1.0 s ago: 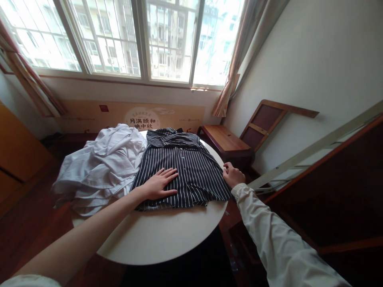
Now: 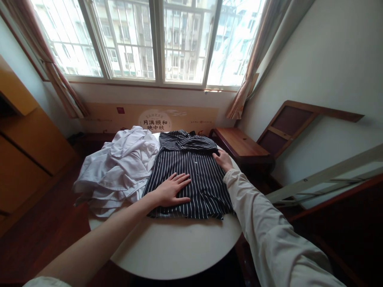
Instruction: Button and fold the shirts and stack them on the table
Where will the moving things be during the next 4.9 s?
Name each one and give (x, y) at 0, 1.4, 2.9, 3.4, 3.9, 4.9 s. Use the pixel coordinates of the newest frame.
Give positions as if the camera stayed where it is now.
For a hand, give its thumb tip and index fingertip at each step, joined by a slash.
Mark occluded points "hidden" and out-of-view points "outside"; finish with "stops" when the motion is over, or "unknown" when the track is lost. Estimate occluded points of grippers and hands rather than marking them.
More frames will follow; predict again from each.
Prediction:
right hand: (213, 153)/(215, 151) (221, 165)/(223, 158) (180, 151)/(185, 145) (182, 151)/(186, 145) unknown

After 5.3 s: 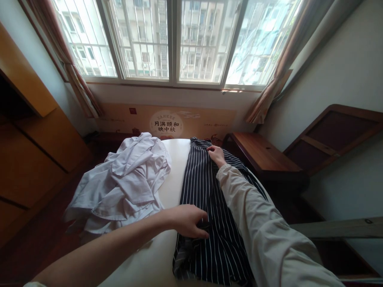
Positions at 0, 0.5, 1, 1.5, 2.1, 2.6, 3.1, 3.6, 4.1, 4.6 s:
black shirt with white stripes: (207, 195) (210, 197) (209, 198) (208, 197) (208, 196) (195, 197) (201, 200) (202, 205) stops
left hand: (210, 241)/(206, 230) (209, 229)/(216, 210) outside/(227, 244) (197, 219)/(200, 197) (184, 172)/(180, 174) (181, 178)/(175, 173) (198, 197)/(191, 178) (201, 213)/(200, 186) (201, 211)/(200, 185) (201, 210)/(199, 185)
right hand: (209, 152)/(207, 150) (203, 154)/(206, 146) (196, 161)/(199, 152) (207, 156)/(209, 149) (219, 166)/(223, 159) (205, 165)/(209, 156) (217, 181)/(223, 170) (218, 183)/(225, 172) stops

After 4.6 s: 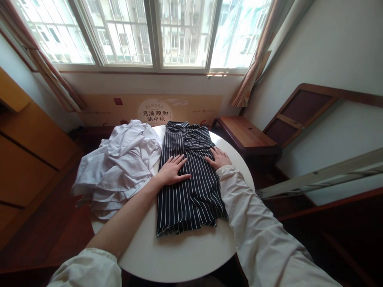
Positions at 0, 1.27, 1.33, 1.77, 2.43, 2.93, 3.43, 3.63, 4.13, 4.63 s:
black shirt with white stripes: (191, 173) (190, 169) (190, 168) (188, 165) (191, 163) (191, 161) (190, 163) (187, 163) stops
left hand: (190, 176)/(188, 159) (193, 151)/(188, 143) (192, 148)/(187, 142) (190, 128)/(189, 133) (193, 128)/(192, 128) unknown
right hand: (205, 157)/(211, 148) (206, 141)/(209, 139) (206, 140)/(208, 138) (193, 142)/(189, 138) (198, 141)/(197, 139) (201, 151)/(201, 145) (190, 153)/(188, 151) (192, 158)/(191, 156) (192, 159)/(190, 160) (190, 152)/(188, 142)

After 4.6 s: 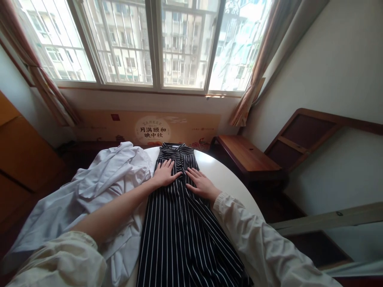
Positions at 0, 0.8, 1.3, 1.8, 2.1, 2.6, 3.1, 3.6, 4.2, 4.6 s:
black shirt with white stripes: (180, 201) (178, 201) (177, 206) (175, 207) (173, 208) (175, 209) (176, 208) (177, 207) (178, 206) (179, 204)
left hand: (181, 171)/(174, 161) (179, 174)/(174, 163) (184, 189)/(187, 187) (182, 186)/(186, 186) (179, 184)/(183, 183) (191, 213)/(185, 204) (198, 236)/(201, 234) (196, 250)/(196, 234) (205, 261)/(207, 260) (199, 204)/(196, 201)
right hand: (186, 185)/(185, 170) (185, 181)/(184, 168) (199, 211)/(203, 205) (193, 215)/(196, 217) (188, 218)/(188, 218) (196, 186)/(200, 191) (199, 181)/(202, 187) (203, 182)/(205, 187) stops

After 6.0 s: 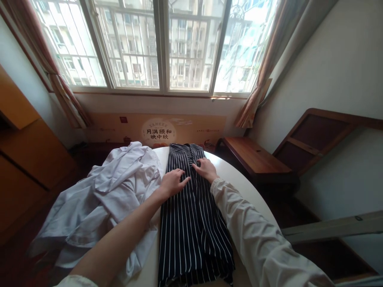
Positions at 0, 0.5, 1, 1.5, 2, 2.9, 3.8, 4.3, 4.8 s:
left hand: (190, 178)/(186, 174) (185, 172)/(179, 164) (178, 162)/(174, 162) (171, 160)/(170, 160) (186, 165)/(185, 160) (190, 165)/(187, 165) (192, 167)/(190, 160) (188, 170)/(185, 160) (187, 172)/(183, 164)
right hand: (193, 165)/(196, 162) (191, 160)/(189, 157) (189, 169)/(188, 161) (186, 173)/(187, 162) (193, 173)/(189, 167) (191, 192)/(200, 193) (192, 215)/(188, 189) (201, 186)/(195, 176) (190, 179)/(193, 166)

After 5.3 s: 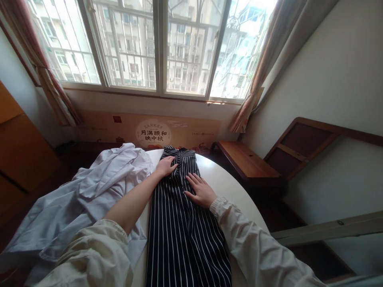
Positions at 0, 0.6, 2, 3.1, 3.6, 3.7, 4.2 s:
left hand: (177, 164)/(176, 159) (175, 160)/(168, 155) (182, 155)/(180, 157) (184, 162)/(183, 156) (179, 187)/(178, 171) (180, 190)/(178, 173) (176, 188)/(175, 179)
right hand: (184, 193)/(186, 176) (184, 190)/(187, 174) (184, 191)/(187, 175) (185, 190)/(187, 175) (184, 199)/(187, 181) (184, 201)/(186, 182) (188, 186)/(188, 178)

